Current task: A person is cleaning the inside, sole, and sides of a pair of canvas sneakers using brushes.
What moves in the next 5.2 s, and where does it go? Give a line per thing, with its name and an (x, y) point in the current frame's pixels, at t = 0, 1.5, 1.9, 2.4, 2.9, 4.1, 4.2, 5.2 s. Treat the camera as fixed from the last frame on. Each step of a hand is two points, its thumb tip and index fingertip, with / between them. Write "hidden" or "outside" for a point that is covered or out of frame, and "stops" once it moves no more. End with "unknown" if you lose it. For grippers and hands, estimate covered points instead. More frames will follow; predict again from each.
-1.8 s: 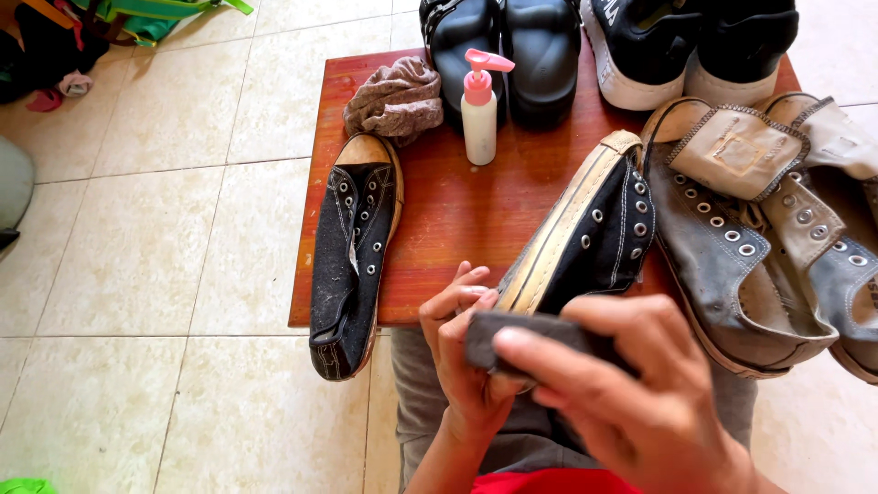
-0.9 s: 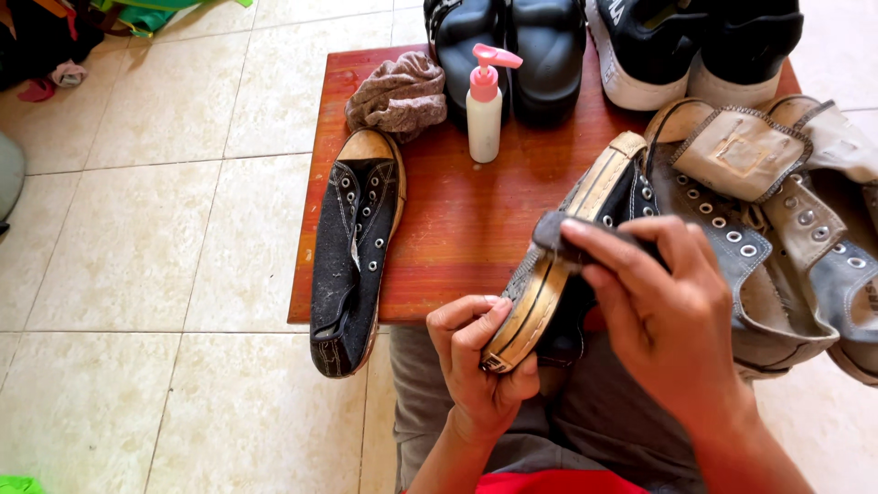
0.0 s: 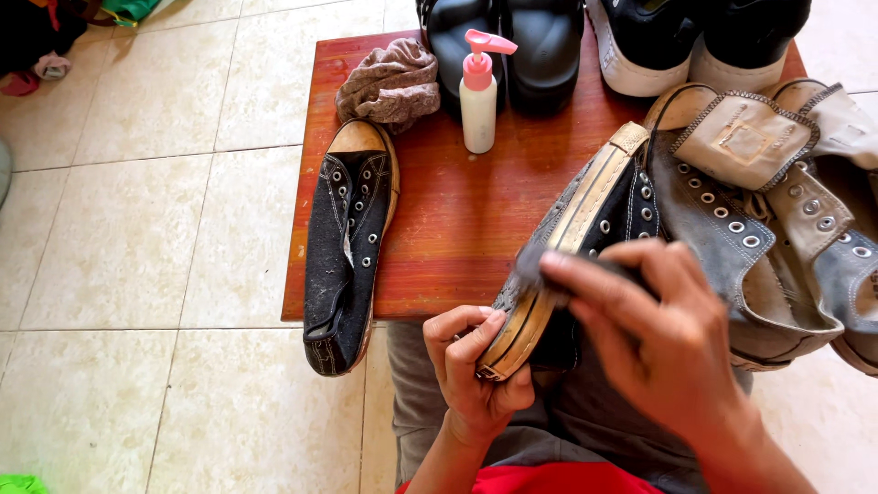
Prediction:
black canvas sneaker: (569, 254) (559, 261) (549, 266) (538, 263) (544, 264) (538, 259) (543, 252) (541, 251)
dark shoe brush: (583, 277) (584, 288) (611, 248) (588, 229) (605, 228) (578, 268) (565, 300) (577, 285)
left hand: (526, 375)/(496, 321) (529, 388)/(499, 333) (534, 375)/(504, 318) (544, 380)/(509, 321) (549, 380)/(516, 323) (536, 372)/(504, 316) (531, 373)/(501, 317) (524, 366)/(497, 314)
right hand: (581, 304)/(553, 267) (582, 317)/(557, 278) (610, 263)/(597, 223) (577, 252)/(559, 215) (597, 250)/(575, 213) (582, 277)/(560, 240) (565, 320)/(540, 286) (582, 294)/(559, 264)

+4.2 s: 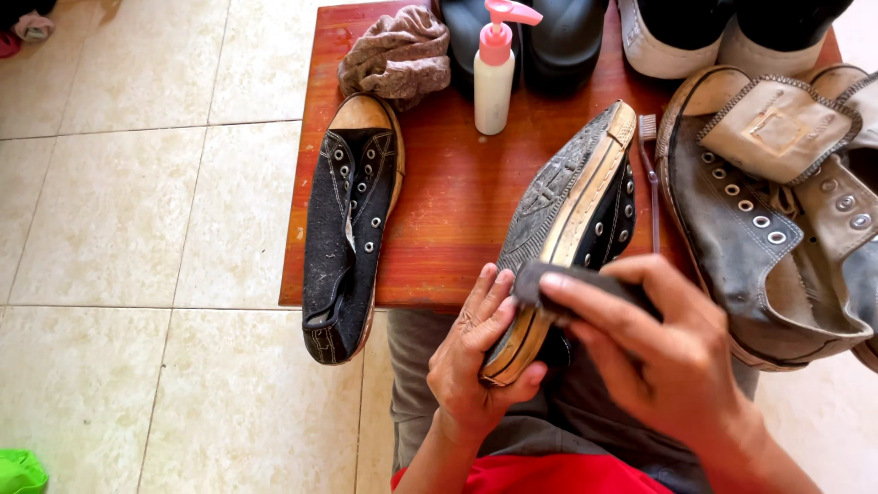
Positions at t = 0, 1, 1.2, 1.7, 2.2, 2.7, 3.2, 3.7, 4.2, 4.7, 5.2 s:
dark shoe brush: (583, 294) (595, 278) (638, 213) (655, 218) (595, 242) (638, 232) (608, 224) (601, 220) (616, 204) (622, 207) (630, 195)
right hand: (582, 316)/(556, 279) (600, 287)/(577, 255) (633, 220)/(613, 185) (663, 207)/(661, 180) (654, 283)/(586, 213) (601, 264)/(651, 190) (597, 265)/(579, 224) (593, 258)/(570, 218) (612, 238)/(585, 209) (614, 239)/(591, 209) (624, 229)/(601, 197)

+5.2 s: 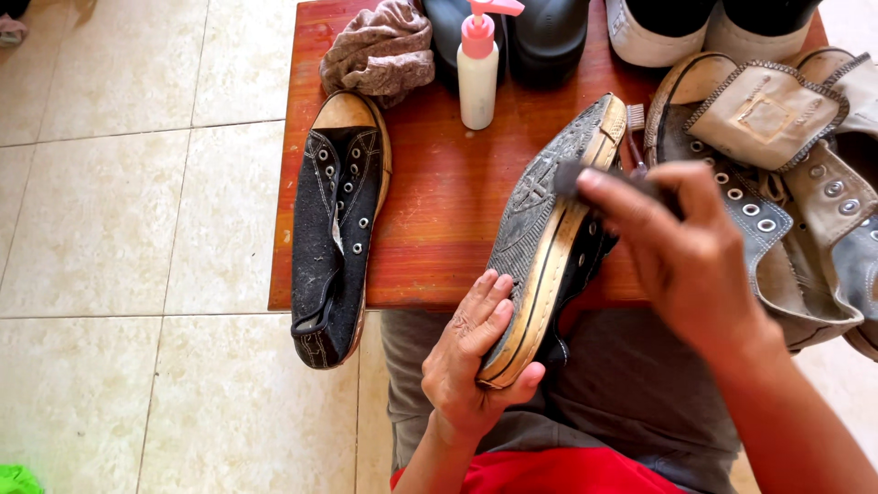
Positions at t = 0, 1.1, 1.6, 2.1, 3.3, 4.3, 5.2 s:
dark shoe brush: (617, 191) (646, 147) (639, 150) (611, 183) (647, 139) (631, 161) (591, 202)
left hand: (538, 369)/(507, 311) (536, 374)/(506, 316) (536, 374)/(506, 317) (535, 375)/(504, 318) (527, 374)/(498, 318) (522, 375)/(493, 319) (513, 373)/(486, 316)
right hand: (612, 225)/(588, 193) (634, 176)/(617, 139) (621, 176)/(608, 142) (607, 209)/(584, 179) (640, 164)/(633, 123) (623, 187)/(610, 149) (585, 225)/(567, 197)

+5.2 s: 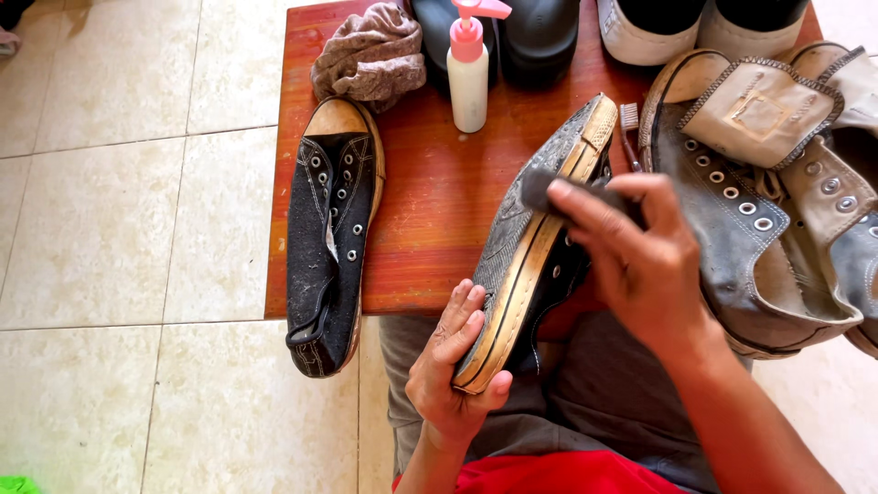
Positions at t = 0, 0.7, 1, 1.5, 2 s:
black canvas sneaker: (535, 247) (536, 247) (530, 246) (537, 240) (556, 220)
dark shoe brush: (583, 202) (618, 148) (572, 210) (607, 170) (619, 173)
left hand: (508, 377)/(480, 320) (501, 377)/(477, 321) (492, 374)/(469, 318) (492, 336)/(475, 305) (585, 238)/(542, 183)
right hand: (578, 225)/(558, 198) (609, 173)/(601, 131) (569, 235)/(546, 207) (598, 191)/(598, 147) (611, 200)/(618, 152)

